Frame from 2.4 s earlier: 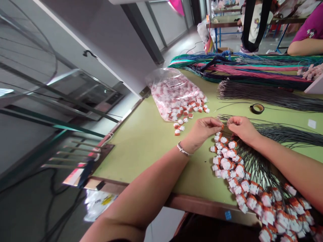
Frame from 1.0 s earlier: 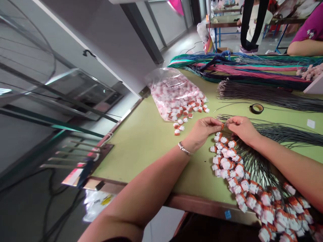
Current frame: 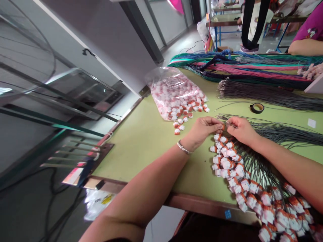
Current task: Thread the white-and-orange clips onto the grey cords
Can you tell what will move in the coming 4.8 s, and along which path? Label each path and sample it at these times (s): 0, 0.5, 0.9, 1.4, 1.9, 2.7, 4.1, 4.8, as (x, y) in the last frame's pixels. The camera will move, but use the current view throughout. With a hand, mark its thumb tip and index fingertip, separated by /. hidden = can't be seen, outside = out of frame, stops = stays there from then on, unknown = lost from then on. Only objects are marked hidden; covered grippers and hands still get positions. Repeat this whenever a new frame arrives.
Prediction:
white-and-orange clip: (224, 126) (224, 127) (217, 122) (217, 122) (217, 122) hidden hidden hidden
white-and-orange clip: hidden hidden hidden hidden (196, 117) (218, 125) (215, 122) (215, 122)
left hand: (224, 126)/(223, 125) (226, 126)/(223, 126) (227, 140)/(227, 138) (194, 115)/(196, 118) (199, 117)/(201, 116) (220, 123)/(220, 124) (225, 134)/(224, 134) (201, 119)/(203, 118)
right hand: (228, 128)/(228, 129) (227, 129)/(228, 130) (227, 122)/(229, 124) (227, 124)/(224, 122) (225, 124)/(226, 126) (228, 126)/(229, 128) (232, 128)/(233, 129) (227, 122)/(230, 122)

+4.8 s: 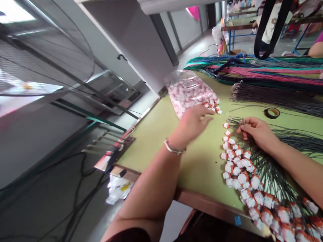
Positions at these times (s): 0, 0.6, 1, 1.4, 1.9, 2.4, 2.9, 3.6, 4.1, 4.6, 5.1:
white-and-orange clip: hidden (219, 125) (228, 127) (230, 129) (234, 131) (234, 130) (236, 130) (237, 126) (226, 126) hidden hidden
white-and-orange clip: hidden hidden hidden hidden (201, 131) (201, 131) (201, 131) (201, 131) (201, 131) (226, 125) (229, 127)
left hand: (214, 121)/(216, 120) (222, 122)/(221, 123) (229, 125)/(228, 126) (231, 127)/(231, 128) (237, 130)/(234, 131) (236, 130)/(233, 130) (238, 128)/(234, 128) (242, 141)/(242, 142) (203, 128)/(205, 124) (224, 128)/(225, 127) (229, 128)/(230, 124)
right hand: (240, 126)/(242, 125) (238, 129)/(239, 130) (239, 132)/(240, 134) (239, 133)/(240, 135) (238, 134)/(238, 136) (237, 133)/(237, 133) (238, 132)/(238, 133) (240, 126)/(241, 127) (236, 136)/(235, 137) (239, 130)/(238, 130) (239, 129)/(239, 132)

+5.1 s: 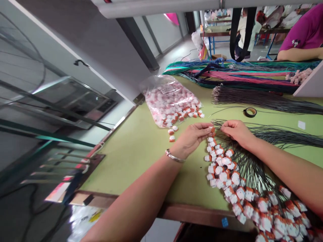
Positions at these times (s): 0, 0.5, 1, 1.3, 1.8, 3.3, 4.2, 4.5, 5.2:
white-and-orange clip: (212, 129) (214, 131) (217, 130) (217, 130) (220, 130) (207, 129) hidden hidden hidden
white-and-orange clip: hidden hidden hidden hidden hidden (175, 134) (215, 130) (219, 131) (220, 131)
left hand: (212, 130)/(213, 126) (214, 133)/(214, 129) (219, 133)/(217, 130) (219, 133)/(216, 129) (222, 133)/(220, 130) (177, 138)/(182, 137) (215, 130)/(217, 129) (218, 134)/(218, 133) (219, 134)/(218, 134)

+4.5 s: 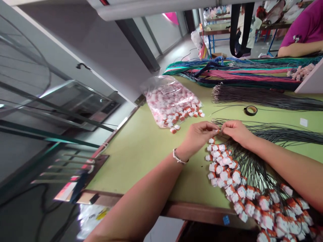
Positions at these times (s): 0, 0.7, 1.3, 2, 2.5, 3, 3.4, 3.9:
bunch of grey cords: (219, 121) (219, 121) (219, 121) (219, 121) (222, 122) (220, 123) (224, 107) (218, 125)
right hand: (223, 131)/(223, 135) (224, 134)/(224, 133) (224, 131)/(224, 132) (224, 131)/(224, 131) (225, 123)/(224, 118) (222, 128)/(223, 122) (229, 112)/(231, 116) (224, 130)/(226, 130)

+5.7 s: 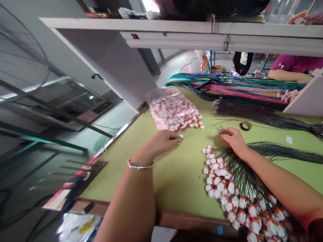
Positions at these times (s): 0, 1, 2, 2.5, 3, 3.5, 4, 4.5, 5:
white-and-orange clip: (181, 137) (211, 139) (213, 141) (216, 140) (216, 140) (210, 143) (210, 143) hidden hidden
white-and-orange clip: hidden (181, 137) (181, 137) (181, 137) (181, 137) (193, 136) (203, 135) (211, 139) (211, 140)
bunch of grey cords: (224, 132) (222, 137) (221, 137) (221, 137) (220, 138) (219, 133) (223, 133) (221, 136) (221, 136)
left hand: (182, 141)/(179, 146) (211, 139)/(213, 137) (214, 142)/(213, 140) (217, 142)/(216, 141) (218, 142)/(215, 141) (192, 134)/(193, 133) (206, 138)/(207, 135) (210, 139)/(211, 136) (211, 141)/(210, 138)
right hand: (222, 135)/(221, 135) (220, 142)/(222, 143) (220, 141)/(223, 143) (220, 141)/(222, 142) (219, 142)/(220, 143) (218, 136)/(219, 137) (220, 137)/(221, 140) (219, 140)/(222, 143) (219, 141)/(222, 144)

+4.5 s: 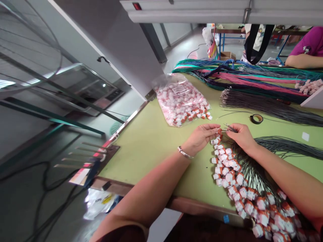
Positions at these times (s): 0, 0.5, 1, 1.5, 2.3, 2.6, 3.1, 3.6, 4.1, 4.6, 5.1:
white-and-orange clip: hidden hidden hidden hidden hidden (208, 120) (219, 125) (223, 128) (223, 129) (225, 128) (226, 128)
left hand: (219, 131)/(219, 128) (219, 133)/(219, 130) (227, 136)/(225, 134) (225, 133)/(223, 131) (211, 119)/(215, 119) (208, 121)/(210, 122) (219, 126)/(219, 124) (223, 131)/(223, 125) (226, 133)/(226, 128) (228, 131)/(226, 129) (227, 132)/(225, 131)
right hand: (228, 132)/(231, 136) (228, 133)/(231, 137) (227, 135)/(230, 137) (227, 133)/(227, 134) (232, 127)/(232, 129) (231, 127)/(231, 129) (230, 126)/(231, 130) (230, 126)/(232, 131) (231, 129)/(231, 132) (230, 128)/(230, 131) (231, 131)/(231, 132)

